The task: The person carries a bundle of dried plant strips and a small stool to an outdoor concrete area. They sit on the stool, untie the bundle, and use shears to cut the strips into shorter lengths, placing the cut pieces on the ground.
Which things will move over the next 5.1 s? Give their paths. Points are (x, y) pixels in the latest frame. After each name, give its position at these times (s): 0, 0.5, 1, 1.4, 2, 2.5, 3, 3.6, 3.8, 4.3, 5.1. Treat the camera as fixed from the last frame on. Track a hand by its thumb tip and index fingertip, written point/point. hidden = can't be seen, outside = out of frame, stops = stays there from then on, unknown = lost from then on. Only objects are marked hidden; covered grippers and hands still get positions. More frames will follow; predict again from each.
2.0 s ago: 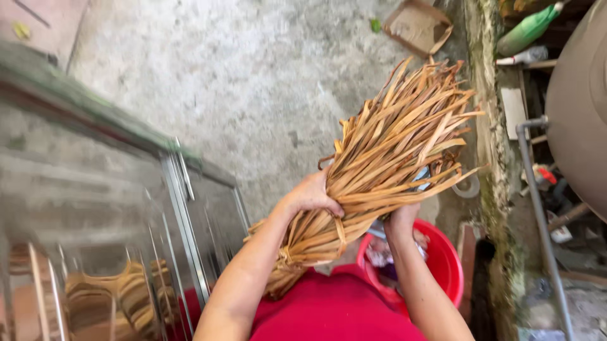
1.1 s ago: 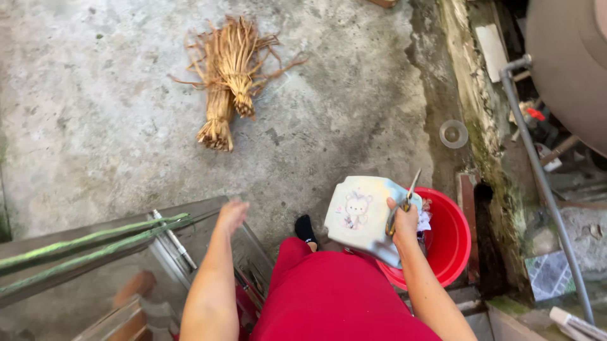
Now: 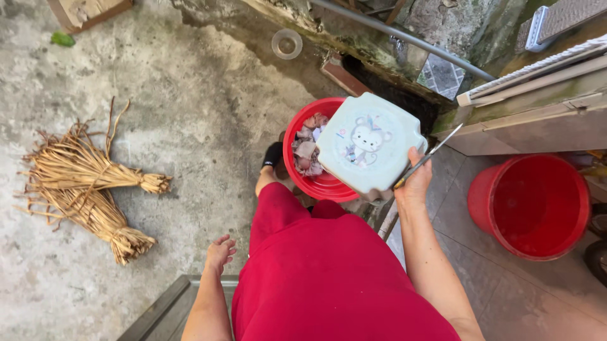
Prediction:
small pale blue plastic stool: (370, 142) (350, 123) (327, 159) (280, 154) (158, 151) (174, 119) (113, 101) (10, 92) outside outside (100, 132)
metal shears: (425, 158) (414, 130) (401, 139) (342, 120) (203, 95) (208, 55) (123, 30) (9, 32) outside outside (34, 96)
left hand: (240, 231)/(235, 224) (213, 161)/(212, 155) (262, 115)/(268, 109) (235, 135)/(237, 129) (115, 158)/(132, 151) (136, 134)/(158, 132) (71, 124)/(88, 120) outside outside outside (143, 124)/(166, 149)
right hand: (414, 146)/(418, 142) (400, 119)/(404, 123) (385, 141)/(389, 142) (328, 125)/(327, 119) (197, 111)/(206, 105) (197, 68)/(208, 67) (114, 47)/(128, 43) (2, 49)/(15, 43) outside outside (38, 102)/(45, 107)

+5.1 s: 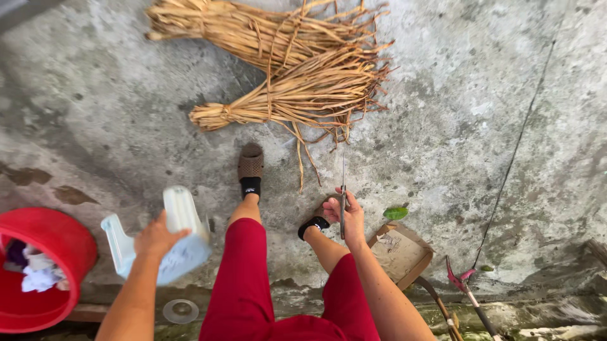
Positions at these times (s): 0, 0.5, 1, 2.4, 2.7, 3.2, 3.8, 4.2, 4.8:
smaller bundle of dried plant strips: (294, 95) (294, 95) (294, 95) hidden (313, 126) (310, 159) (314, 133) (327, 139) (346, 130)
small pale blue plastic stool: (166, 246) (275, 246) (281, 212) (286, 222) stops
metal shears: (342, 197) (349, 172) (367, 127) (398, 188) (392, 188) (395, 203) (394, 203) (388, 193) (366, 189)
single dried plant strip (bundle tie): (225, 114) (225, 114) (225, 114) (225, 114) (225, 114) (225, 114) (219, 123) (269, 135) (307, 144)
left hand: (199, 230)/(169, 205) (238, 248)/(228, 231) (223, 200)/(215, 184) unknown
right hand: (330, 196)/(335, 184) (340, 168)/(342, 161) (359, 126)/(359, 117) (388, 180)/(394, 170) (382, 181)/(388, 171) (386, 194)/(394, 182) (386, 196)/(391, 188) (378, 188)/(383, 178) (360, 179)/(365, 172)

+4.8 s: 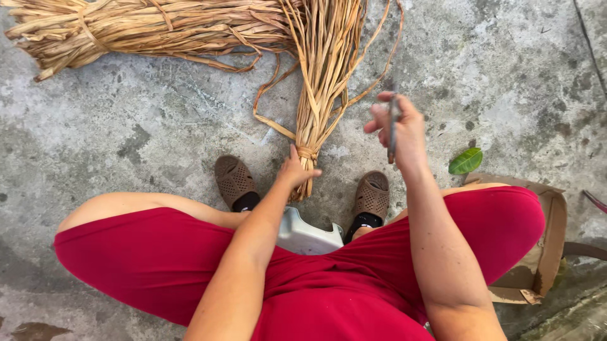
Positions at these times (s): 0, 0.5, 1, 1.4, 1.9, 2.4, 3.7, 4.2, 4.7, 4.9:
smaller bundle of dried plant strips: (322, 71) (322, 68) (317, 66) (334, 72) (332, 77) (339, 84) (332, 84) (331, 85) (315, 77) (314, 78)
metal shears: (393, 118) (348, 163) (338, 184) stops
single dried plant strip (bundle tie): (306, 152) (320, 109) (316, 100) (327, 106) (330, 115) (332, 123) (340, 112) (327, 113) (344, 104) (335, 116)
left hand: (325, 168)/(288, 137) (313, 131)/(328, 131) (311, 140)/(325, 123) (323, 147)/(333, 122) (331, 155)/(336, 125) (328, 163)/(331, 139) (317, 141)/(326, 130) (313, 142)/(325, 132) (289, 126)/(311, 123) (289, 129)/(309, 123)
right hand: (376, 111)/(377, 100) (343, 164)/(354, 154) (358, 111)/(352, 100) (352, 117)/(356, 105) (352, 115)/(354, 117) (372, 98)/(371, 104) (342, 123)/(343, 109) (340, 123)/(338, 118) (359, 111)/(353, 107) (367, 110)/(355, 112)

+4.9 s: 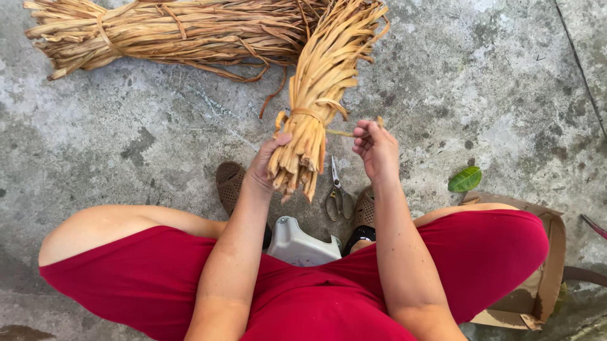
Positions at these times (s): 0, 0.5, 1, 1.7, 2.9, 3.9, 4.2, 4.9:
single dried plant strip (bundle tie): (337, 131) (320, 122) (312, 140) (408, 104) (381, 130) (388, 110) (462, 51) (450, 136)
left hand: (294, 137)/(313, 133) (301, 145)/(317, 136) (309, 158)/(319, 151) (280, 175)/(253, 128) (287, 125)/(293, 130) (342, 168)/(341, 167) (306, 137)/(299, 127) (293, 161)/(271, 131)
right hand: (370, 124)/(358, 125) (341, 134)/(343, 136) (326, 143)/(329, 144) (423, 117)/(421, 117) (472, 132)/(468, 118) (349, 148)/(342, 150) (444, 72)/(436, 64) (455, 190)/(454, 188)

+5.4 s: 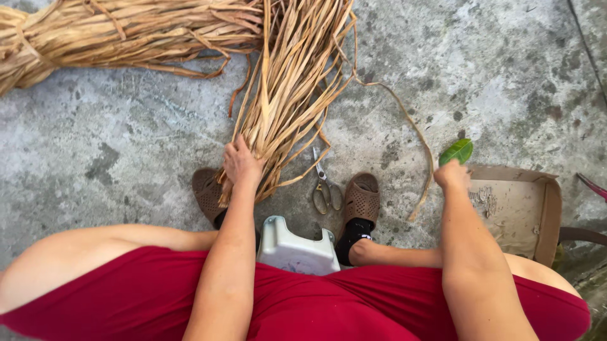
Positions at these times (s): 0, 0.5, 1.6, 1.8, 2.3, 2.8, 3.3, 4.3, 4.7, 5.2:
metal shears: (323, 181) (322, 177) (345, 170) (339, 165) (328, 140) (326, 153) (326, 149) (276, 192) (264, 202) (338, 142)
handful of dried plant strips: hidden hidden hidden hidden (260, 128) (245, 122) (269, 125) (245, 119) (135, 83) (16, 60)
left hand: (266, 159)/(241, 134) (249, 137)/(245, 134) (259, 152)/(256, 141) (250, 174)/(246, 167) (261, 158)/(251, 155) (248, 118)/(261, 111) (288, 142)/(293, 141) (246, 71)/(261, 64) (131, 11)/(153, 7) outside
right hand: (440, 166)/(447, 159) (311, 198)/(327, 183) (343, 172)/(345, 163) (337, 173)/(341, 154) (323, 152)/(327, 136) (307, 159)/(311, 149) (310, 148)/(308, 148) (263, 209)/(273, 178) (256, 224)/(259, 189) (320, 130)/(341, 134)

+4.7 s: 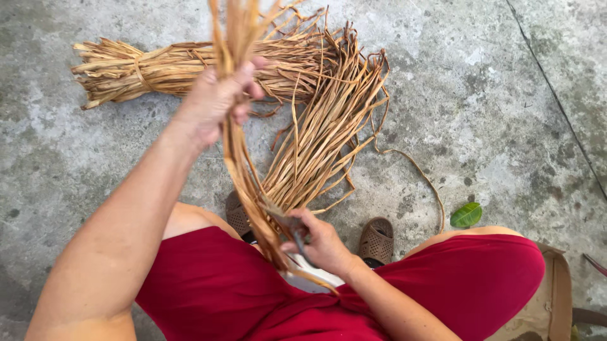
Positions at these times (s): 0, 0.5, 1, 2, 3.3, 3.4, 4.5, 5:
smaller bundle of dried plant strips: (322, 128) (322, 128) (306, 108) (266, 84) stops
metal shears: (291, 227) (356, 192) (326, 128) (320, 113) (388, 162) (387, 162) (393, 167) (386, 164)
handful of dried plant strips: (230, 109) (169, 81) (191, 51) (219, 61) (304, 104) (303, 105) (301, 123) (300, 130)
left hand: (247, 64)/(258, 64) (171, 35)/(198, 43) (207, 45)/(223, 45) (231, 65)/(232, 81) (307, 110)/(295, 138) (307, 112)/(290, 140) (307, 132)/(290, 149) (308, 140)/(302, 147)
right hand: (283, 244)/(292, 213) (343, 178)/(360, 186) (310, 121)/(333, 124) (307, 118)/(314, 114) (370, 184)/(381, 153) (370, 185)/(381, 154) (375, 190)/(385, 162) (370, 189)/(384, 158)

